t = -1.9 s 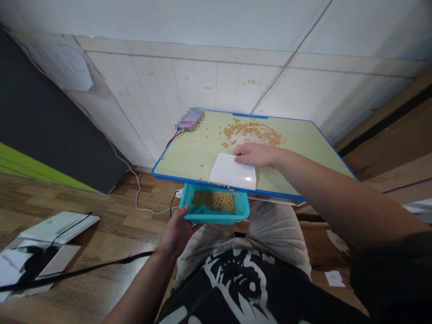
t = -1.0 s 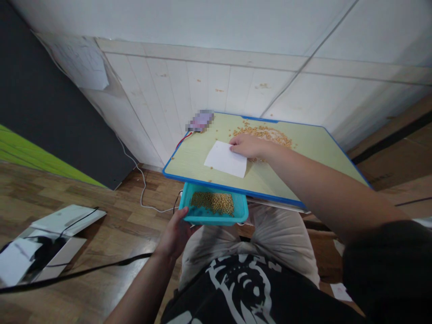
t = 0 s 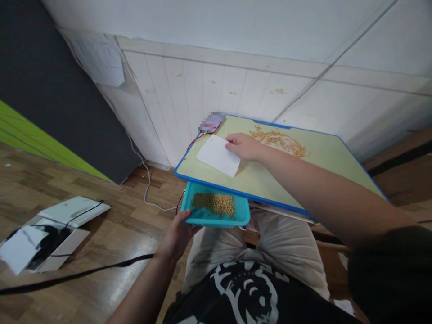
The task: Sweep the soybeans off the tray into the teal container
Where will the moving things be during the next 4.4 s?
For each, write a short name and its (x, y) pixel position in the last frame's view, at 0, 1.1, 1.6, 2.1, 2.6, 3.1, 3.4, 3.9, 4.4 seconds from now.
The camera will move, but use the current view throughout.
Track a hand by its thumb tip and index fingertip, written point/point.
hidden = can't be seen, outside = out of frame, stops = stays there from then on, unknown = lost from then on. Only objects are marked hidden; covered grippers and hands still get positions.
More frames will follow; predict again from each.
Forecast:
teal plastic container: (215, 205) (196, 201) (211, 206) (252, 220) (265, 220) (271, 224) (274, 225) stops
white plastic scraper: (219, 156) (201, 165) (242, 169) (349, 181) (350, 176) (342, 182) (338, 181) (319, 154) (294, 157)
left hand: (191, 208)/(198, 202) (170, 204)/(177, 200) (186, 211)/(192, 203) (227, 219)/(230, 212) (244, 218)/(245, 210) (250, 220)/(249, 211) (251, 223)/(252, 214) stops
right hand: (226, 146)/(223, 151) (202, 157)/(199, 161) (252, 163)/(250, 166) (352, 189)/(353, 179) (352, 185)/(356, 176) (350, 189)/(362, 171) (349, 188)/(357, 172) (345, 158)/(332, 155) (315, 151)/(301, 152)

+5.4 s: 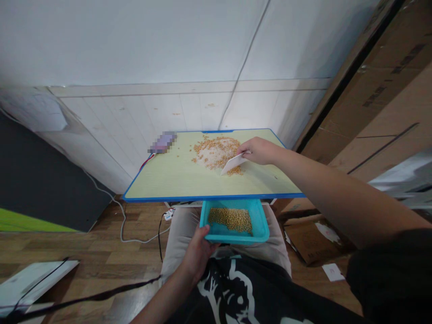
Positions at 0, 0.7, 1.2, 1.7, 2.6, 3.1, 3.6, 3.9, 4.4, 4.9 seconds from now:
white plastic scraper: (234, 163) (252, 138) (259, 149) (250, 158) (239, 172) (238, 177) (237, 185) (236, 189) (242, 163) (230, 168)
right hand: (244, 156)/(236, 160) (261, 134)/(255, 132) (265, 148)/(258, 144) (259, 157)/(252, 159) (252, 172)/(247, 177) (251, 176)/(245, 182) (252, 184)/(249, 191) (251, 188)/(249, 195) (253, 162)/(246, 164) (242, 166)/(238, 170)

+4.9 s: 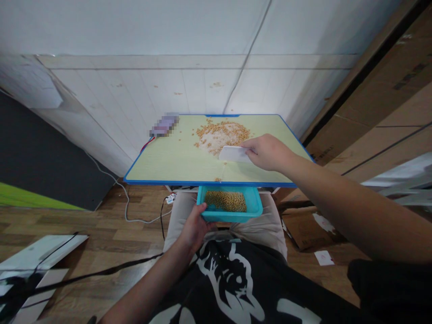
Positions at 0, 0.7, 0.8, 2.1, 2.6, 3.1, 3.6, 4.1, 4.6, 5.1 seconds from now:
white plastic scraper: (234, 154) (232, 170) (232, 172) (219, 167) (229, 174) (237, 163) (241, 175) (248, 148) (231, 141) (229, 141)
right hand: (248, 152)/(243, 157) (246, 167)/(240, 173) (246, 168)/(241, 174) (230, 162)/(225, 167) (240, 169)/(235, 175) (251, 162)/(245, 168) (254, 171)/(249, 179) (262, 145)/(251, 147) (243, 136)/(235, 138) (239, 137)/(234, 142)

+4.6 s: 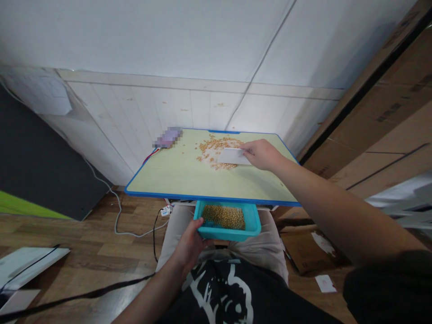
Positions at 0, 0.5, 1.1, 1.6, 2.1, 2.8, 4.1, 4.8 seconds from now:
white plastic scraper: (234, 157) (231, 156) (230, 158) (232, 160) (232, 165) (233, 170) (233, 173) (233, 179)
right hand: (245, 153)/(236, 154) (241, 153)/(235, 157) (241, 155)/(236, 159) (242, 158)/(237, 162) (243, 162)/(238, 167) (245, 167)/(241, 172) (246, 171)/(241, 176) (247, 177)/(241, 181)

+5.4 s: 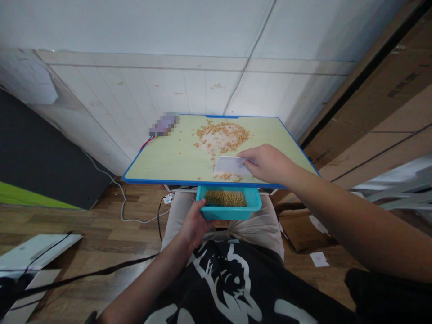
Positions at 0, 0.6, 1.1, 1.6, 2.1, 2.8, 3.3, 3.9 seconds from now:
white plastic scraper: (232, 166) (233, 172) (233, 173) (248, 155) (246, 165) (237, 168) stops
right hand: (246, 163)/(242, 168) (248, 171)/(244, 177) (248, 171)/(245, 177) (259, 152)/(251, 154) (253, 161)/(245, 162) (244, 164)/(237, 166) stops

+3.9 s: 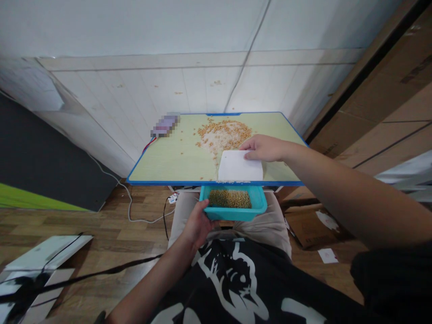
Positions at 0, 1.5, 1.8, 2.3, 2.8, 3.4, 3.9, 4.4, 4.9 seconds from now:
white plastic scraper: (240, 166) (244, 165) (239, 167) (219, 163) (221, 167) (228, 176) (237, 165) stops
right hand: (246, 161)/(239, 164) (261, 163)/(251, 162) (252, 165)/(244, 164) (232, 160)/(222, 159) (234, 164)/(227, 166) (242, 172)/(234, 174) (251, 163)/(243, 164) (247, 157)/(240, 161) (247, 163)/(243, 168)

